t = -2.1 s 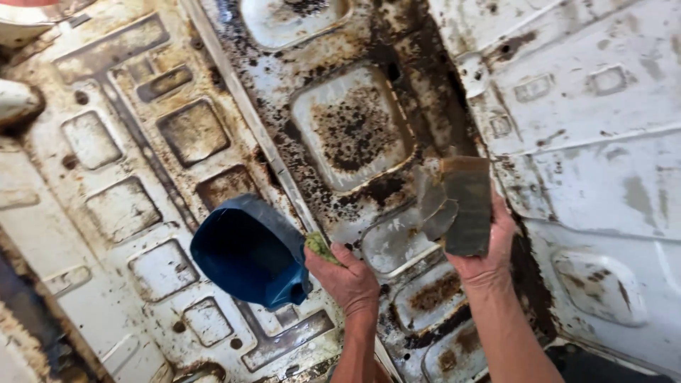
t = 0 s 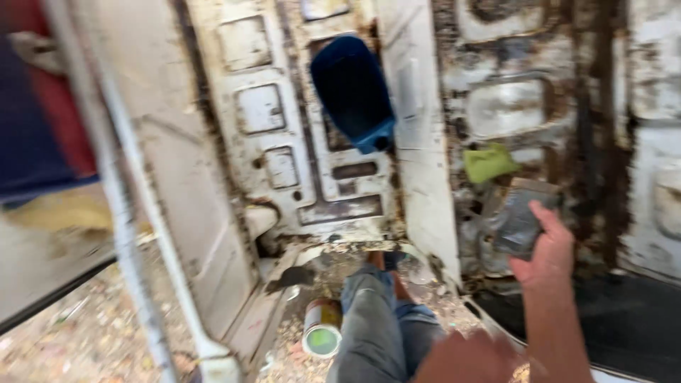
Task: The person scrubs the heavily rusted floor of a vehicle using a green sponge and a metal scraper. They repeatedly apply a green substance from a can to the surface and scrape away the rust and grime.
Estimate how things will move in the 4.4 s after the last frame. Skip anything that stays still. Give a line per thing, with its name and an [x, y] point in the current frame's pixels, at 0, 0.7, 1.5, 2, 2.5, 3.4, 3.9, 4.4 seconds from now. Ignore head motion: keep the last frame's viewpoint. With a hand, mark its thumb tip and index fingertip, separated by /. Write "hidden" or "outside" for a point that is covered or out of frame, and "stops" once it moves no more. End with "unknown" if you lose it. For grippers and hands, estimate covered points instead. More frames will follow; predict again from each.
sanding block wrapped in dark sandpaper: [526, 218] [508, 264] [513, 274] [505, 269] [490, 261] [447, 293] [436, 295] [432, 284]
torn scrap of worn sandpaper: [496, 226] [480, 262] [467, 273] [478, 284] [398, 299] [308, 316] stops
right hand: [532, 204]/[535, 200] [530, 238]/[508, 230] [536, 273]/[505, 244] [494, 269]/[503, 244] [490, 255]/[488, 237] [461, 288]/[442, 269] [438, 325]/[434, 284] [448, 316]/[438, 292]

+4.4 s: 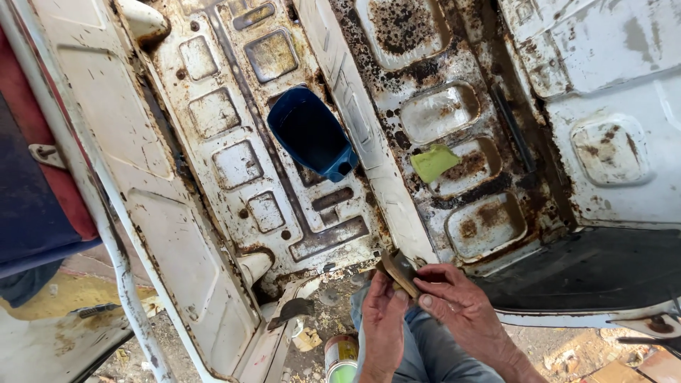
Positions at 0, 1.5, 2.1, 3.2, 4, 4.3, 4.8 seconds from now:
sanding block wrapped in dark sandpaper: [402, 274] [422, 279] [435, 282] [413, 274] [407, 199] [417, 110] [386, 89]
left hand: [404, 291]/[399, 263] [406, 300]/[404, 266] [402, 282]/[409, 255] [399, 272]/[394, 247] [396, 206]/[397, 188] [388, 132]/[398, 110] [378, 139]/[370, 130]
right hand: [423, 300]/[412, 282] [462, 265]/[462, 266] [456, 286]/[462, 267] [427, 278]/[421, 260] [410, 212]/[416, 194] [395, 124]/[417, 101] [378, 91]/[385, 78]

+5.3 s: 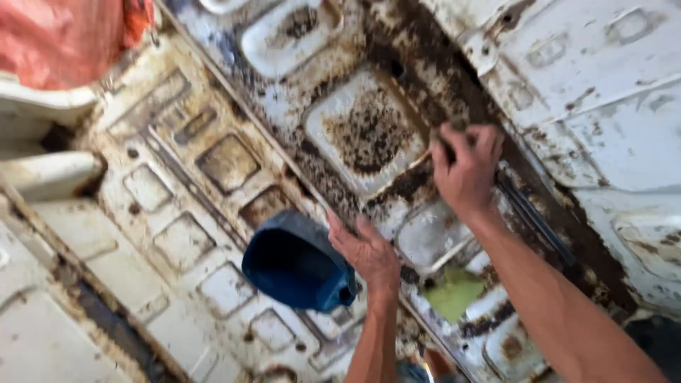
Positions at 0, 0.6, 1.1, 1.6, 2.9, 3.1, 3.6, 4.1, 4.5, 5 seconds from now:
green sponge: [454, 293] [454, 293] [304, 103] [296, 105] [295, 112] [297, 111] [303, 103] [297, 110] stops
sanding block wrapped in dark sandpaper: [452, 143] [449, 142] [449, 142] [411, 171] [417, 175] [404, 190] [452, 143] [395, 212] [484, 196] [477, 198]
left hand: [358, 220]/[326, 212] [477, 299]/[443, 249] [310, 107]/[292, 86] [313, 119]/[284, 92] [312, 122]/[283, 93] [313, 122]/[285, 93] [316, 122]/[285, 93] [311, 121]/[282, 91] stops
right hand: [425, 158]/[433, 146] [429, 142]/[440, 130] [431, 140]/[440, 125] [394, 172]/[404, 167] [399, 170]/[415, 162] [385, 185]/[396, 171] [424, 150]/[441, 145] [385, 202]/[397, 188] [461, 205]/[466, 184] [456, 206]/[456, 186]

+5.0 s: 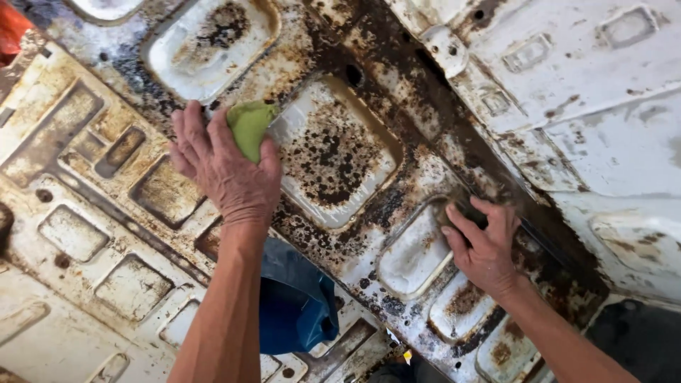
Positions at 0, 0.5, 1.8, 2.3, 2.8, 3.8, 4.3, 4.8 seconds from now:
green sponge: [250, 128] [251, 128] [247, 126] [256, 122] [263, 118] [272, 112] [272, 116] [253, 118]
sanding block wrapped in dark sandpaper: [465, 211] [445, 171] [422, 178] [347, 196] [334, 155] [355, 187] [355, 188] [315, 124]
left hand: [268, 141]/[229, 109] [274, 142]/[232, 109] [266, 138]/[228, 110] [269, 142]/[229, 112] [282, 137]/[235, 104] [288, 134]/[239, 101] [280, 134]/[240, 104] [258, 126]/[226, 104]
right hand: [443, 220]/[442, 200] [431, 186]/[433, 167] [402, 181]/[413, 167] [323, 208]/[323, 183] [316, 174]/[322, 149] [339, 195]/[336, 171] [340, 195]/[336, 178] [301, 148]/[304, 135]

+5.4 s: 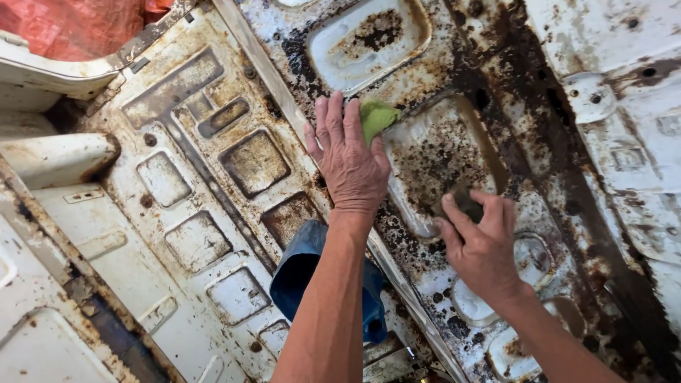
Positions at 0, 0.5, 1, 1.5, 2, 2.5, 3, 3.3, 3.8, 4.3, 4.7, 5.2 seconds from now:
green sponge: [377, 118] [373, 117] [371, 113] [370, 116] [370, 116] [367, 113] [361, 117] [365, 113] [373, 113] [463, 246] [402, 273] [344, 299]
sanding block wrapped in dark sandpaper: [461, 206] [466, 140] [469, 134] [416, 187] [458, 123] [448, 196] [476, 222] [441, 253] [519, 225] [497, 238] [481, 247] [462, 258]
left hand: [378, 135]/[356, 99] [377, 133]/[358, 102] [376, 131]/[353, 100] [372, 128]/[352, 102] [367, 133]/[349, 101] [369, 131]/[350, 98] [367, 135]/[349, 97] [364, 137]/[348, 99] [371, 127]/[370, 97] [464, 247]/[470, 238] [524, 234]/[488, 252] [365, 302]/[350, 294]
right hand: [437, 211]/[441, 191] [448, 159]/[451, 141] [446, 155]/[453, 135] [400, 197]/[404, 175] [433, 147]/[439, 128] [427, 210]/[432, 190] [456, 228]/[464, 212] [440, 245]/[436, 239] [505, 225]/[492, 230] [424, 221]/[434, 217] [454, 208]/[470, 214] [446, 260]/[459, 248]

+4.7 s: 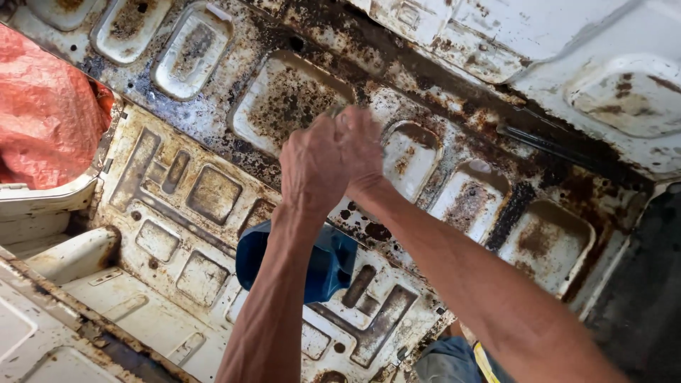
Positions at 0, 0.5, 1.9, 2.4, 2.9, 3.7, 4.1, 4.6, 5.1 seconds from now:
green sponge: [288, 208] [274, 257] hidden [361, 211] [219, 148] [243, 143] [249, 152] [255, 160] [255, 157]
sanding block wrapped in dark sandpaper: [339, 155] [334, 173] [213, 135] [209, 90] [227, 52] [247, 47] [194, 76] [197, 98] [234, 29]
left hand: [344, 123]/[339, 155] [291, 251]/[283, 252] [387, 217]/[386, 204] [368, 216]/[372, 197] [243, 147]/[209, 130] [262, 145]/[229, 127] [268, 150]/[252, 136] [277, 154]/[256, 146] [277, 155]/[252, 141]
right hand: [315, 138]/[325, 136] [322, 181]/[326, 165] [211, 158]/[198, 139] [208, 79]/[200, 75] [227, 68]/[226, 55] [227, 69]/[228, 60] [180, 92]/[190, 77] [185, 100]/[193, 92] [211, 43]/[224, 41]

